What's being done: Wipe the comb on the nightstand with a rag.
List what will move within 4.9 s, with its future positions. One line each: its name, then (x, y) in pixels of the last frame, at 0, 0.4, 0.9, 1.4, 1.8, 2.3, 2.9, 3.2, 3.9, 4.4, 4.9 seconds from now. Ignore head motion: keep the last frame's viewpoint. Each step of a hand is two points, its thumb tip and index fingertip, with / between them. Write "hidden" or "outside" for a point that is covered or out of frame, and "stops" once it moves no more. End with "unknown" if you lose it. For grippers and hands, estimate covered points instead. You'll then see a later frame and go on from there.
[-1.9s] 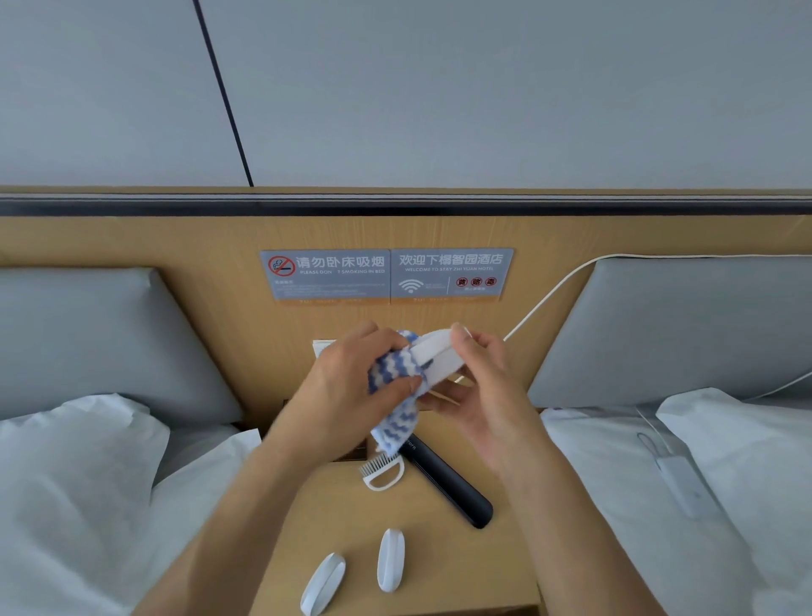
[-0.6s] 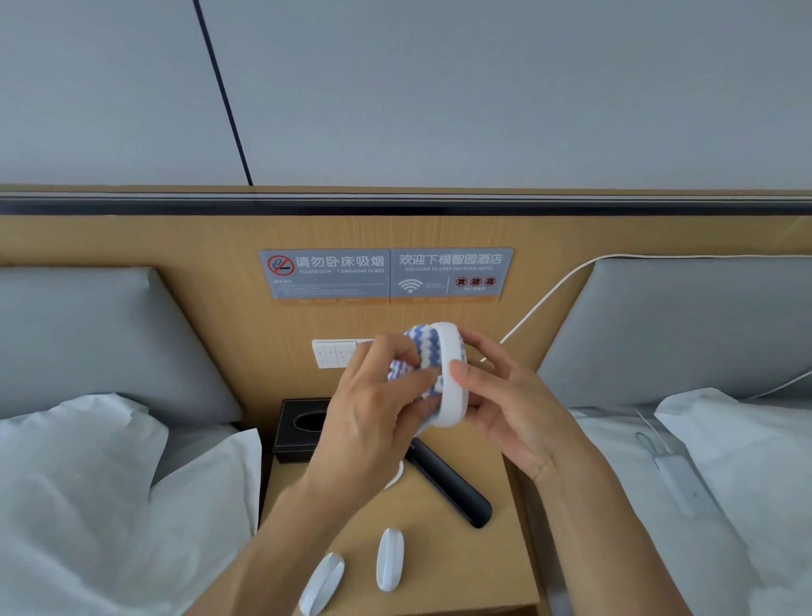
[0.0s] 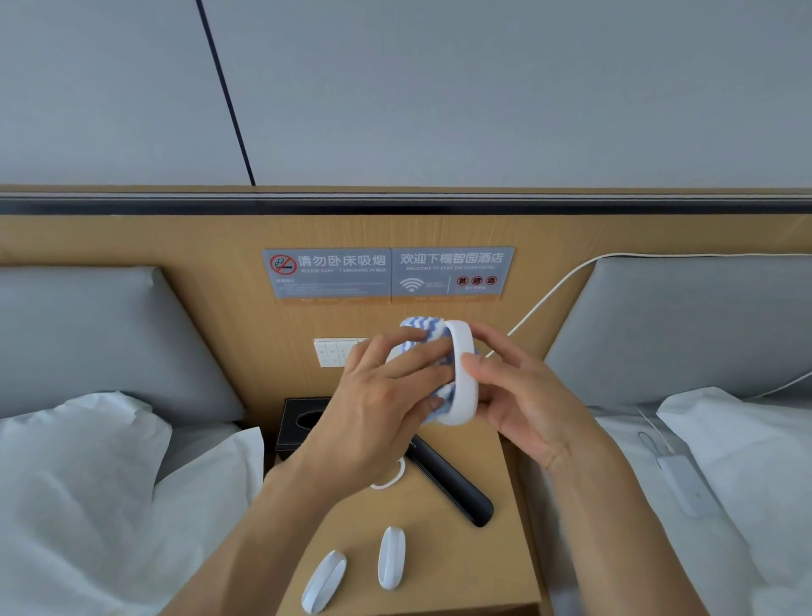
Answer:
blue and white zigzag rag: (425, 349) (429, 410) (446, 412) (443, 409) (438, 387) (418, 377) (403, 372) (388, 394) (398, 413) (381, 419) (332, 442)
white brush with loop handle: (457, 372) (461, 372) (465, 362) (464, 357) (466, 346) (450, 334) (429, 356) (428, 368) (427, 373) (414, 384) (378, 436)
left hand: (435, 386)/(458, 379) (435, 416)/(463, 394) (447, 407)/(454, 372) (440, 391)/(448, 364) (437, 376)/(445, 352) (418, 364)/(420, 332) (408, 317)/(409, 317) (413, 308)/(395, 332) (414, 370)/(398, 372) (405, 429)/(384, 402) (337, 438)/(332, 420)
right hand: (458, 361)/(443, 329) (457, 355)/(447, 336) (464, 343)/(455, 333) (456, 340)/(463, 328) (456, 333)/(463, 322) (445, 354)/(446, 310) (426, 381)/(441, 304) (426, 387)/(444, 316) (419, 392)/(430, 354) (413, 402)/(399, 391) (383, 448)/(377, 426)

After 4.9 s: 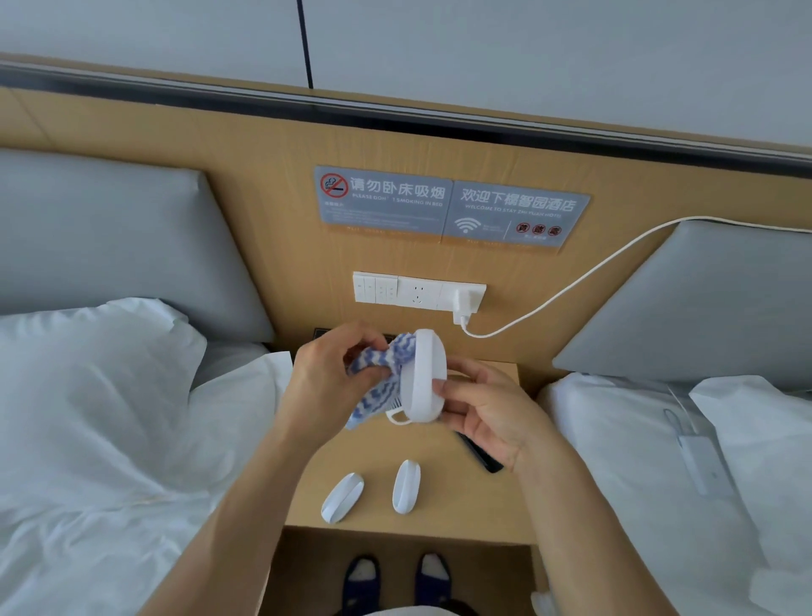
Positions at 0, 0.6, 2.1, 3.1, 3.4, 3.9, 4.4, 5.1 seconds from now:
blue and white zigzag rag: (381, 375) (321, 436) (328, 466) (338, 457) (346, 448) (398, 397) (451, 355) (455, 368)
white brush with loop handle: (424, 376) (391, 472) (374, 499) stops
white brush with loop handle: (398, 413) (398, 413) (398, 413) (413, 421) (415, 419) (429, 405) (466, 388) (472, 376)
left hand: (385, 372)/(384, 353) (328, 412)/(315, 405) (332, 453)/(327, 444) (338, 445)/(332, 435) (347, 429)/(341, 422) (405, 370)/(397, 354) (455, 365)/(461, 333) (460, 387)/(472, 383)
right hand: (430, 388)/(424, 366) (392, 483)/(401, 459) (432, 506)/(428, 500) (428, 428)/(422, 430) (415, 421)/(415, 418) (438, 397)/(438, 398) (472, 373)/(460, 345) (476, 363)/(461, 334)

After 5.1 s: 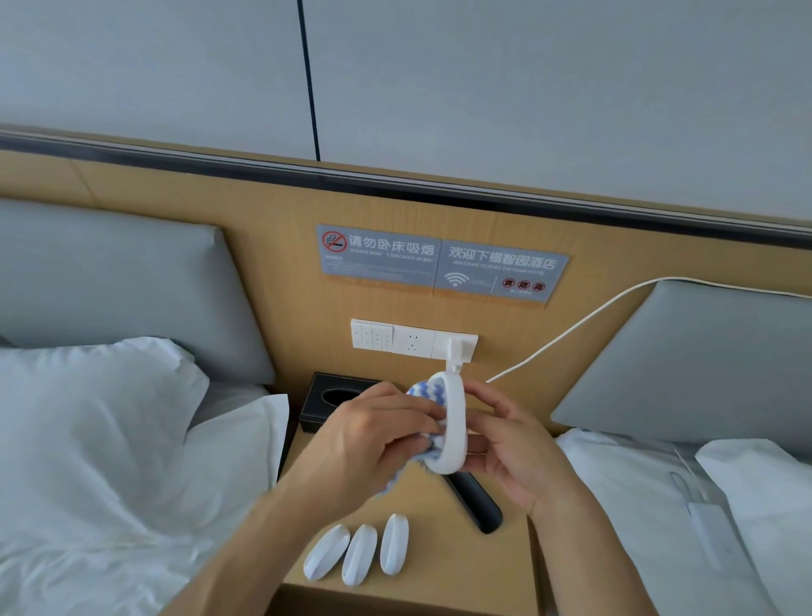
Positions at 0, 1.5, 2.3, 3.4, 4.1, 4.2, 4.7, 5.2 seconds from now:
blue and white zigzag rag: (424, 413) (404, 408) (384, 371) (414, 382) (427, 406) (426, 407) (430, 409) (431, 402)
white brush with loop handle: (445, 423) (429, 378) (394, 414) (439, 397) (455, 381) (451, 381) (459, 379) (455, 373)
left hand: (428, 432)/(440, 428) (428, 422)/(422, 388) (388, 383)/(396, 346) (417, 412)/(456, 385) (452, 430)/(457, 400) (458, 430)/(458, 390) (439, 407)/(457, 381) (425, 383)/(446, 367)
right hand: (449, 410)/(436, 381) (429, 393)/(430, 374) (399, 437)/(391, 380) (439, 404)/(431, 356) (446, 381)/(441, 358) (443, 382)/(439, 355) (450, 377)/(440, 358) (441, 400)/(447, 348)

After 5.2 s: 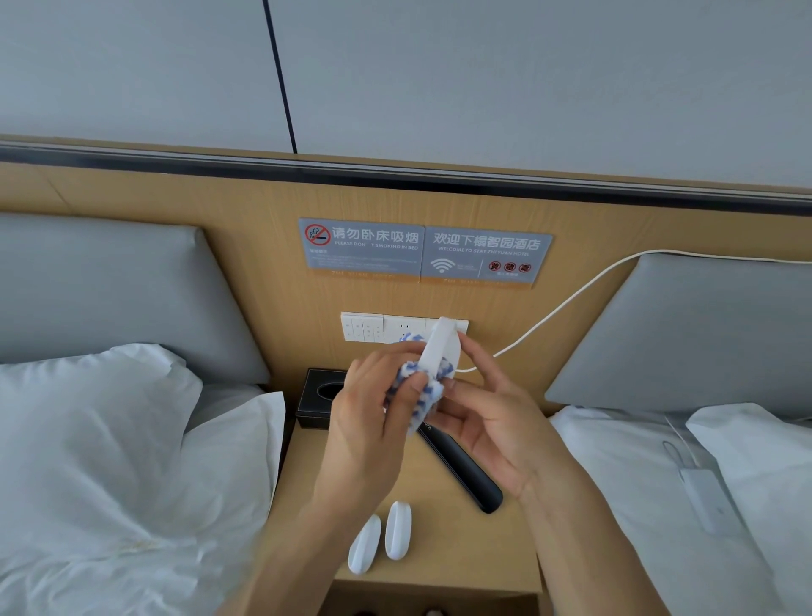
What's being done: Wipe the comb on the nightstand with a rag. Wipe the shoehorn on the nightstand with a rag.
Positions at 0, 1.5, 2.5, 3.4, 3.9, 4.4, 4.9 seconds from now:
blue and white zigzag rag: (420, 387) (409, 362) (400, 400) (352, 432) (297, 438) (350, 465) (369, 475)
white brush with loop handle: (439, 356) (425, 357) (427, 367) (392, 398) (403, 475) (426, 531) (427, 537)
left hand: (414, 369)/(434, 351) (402, 331)/(403, 355) (420, 353)/(413, 362) (359, 397)/(359, 381) (283, 409)/(277, 402) (333, 436)/(331, 431) (350, 449)/(350, 448)
right hand: (431, 384)/(435, 333) (422, 396)/(443, 312) (426, 387)/(430, 339) (406, 414)/(397, 385) (408, 484)/(412, 470) (432, 537)/(436, 524) (439, 536)/(449, 527)

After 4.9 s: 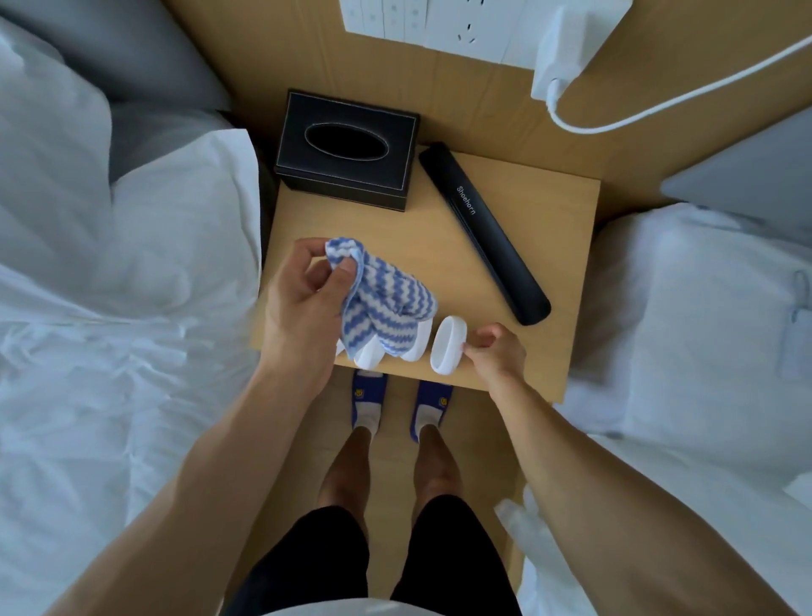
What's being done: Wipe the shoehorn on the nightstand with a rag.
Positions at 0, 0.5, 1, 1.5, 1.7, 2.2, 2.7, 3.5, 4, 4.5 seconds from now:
blue and white zigzag rag: (379, 301) (398, 292) (403, 289) (429, 266) (424, 260) (214, 180) hidden hidden hidden hidden
long black shoehorn: (483, 232) (483, 232) (487, 233) (525, 226) (520, 242) (443, 111) hidden hidden hidden hidden
left hand: (349, 259)/(349, 255) (361, 252)/(365, 248) (367, 254)/(372, 251) (387, 218)/(388, 216) (368, 191)/(372, 190) outside unknown
right hand: (462, 345)/(476, 335) (514, 268)/(529, 252) (520, 275)/(527, 267) (563, 261)/(561, 256) (546, 285)/(541, 269) (490, 259)/(458, 168) unknown

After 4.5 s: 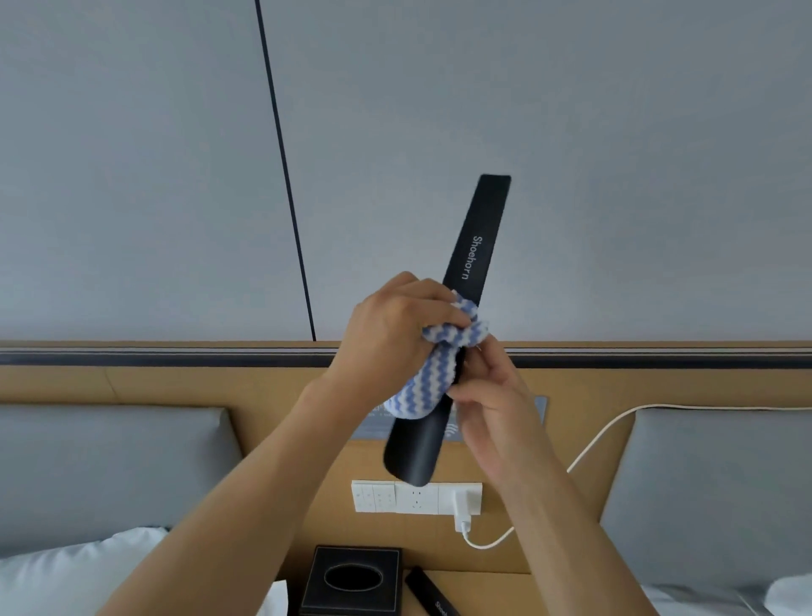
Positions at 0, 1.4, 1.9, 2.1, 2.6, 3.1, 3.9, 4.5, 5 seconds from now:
blue and white zigzag rag: (435, 359) (372, 412) (442, 439) (412, 447) (385, 449) (374, 419) (387, 307) (451, 360) (465, 387)
long black shoehorn: (453, 328) (504, 370) (476, 388) (478, 382) (451, 393) (447, 421) (412, 446) (460, 377) (467, 377)
left hand: (428, 333)/(460, 323) (351, 407)/(374, 402) (422, 416)/(454, 418) (410, 418)/(427, 398) (393, 416)/(391, 398) (377, 398)/(384, 376) (391, 283)/(399, 263) (435, 350)/(451, 343) (471, 389)/(463, 378)
right hand: (444, 393)/(444, 323) (492, 373)/(483, 356) (470, 391)/(450, 380) (444, 423)/(432, 395) (423, 428)/(425, 410) (445, 426)/(439, 395) (413, 439)/(399, 393) (450, 400)/(465, 341) (499, 365)/(451, 362)

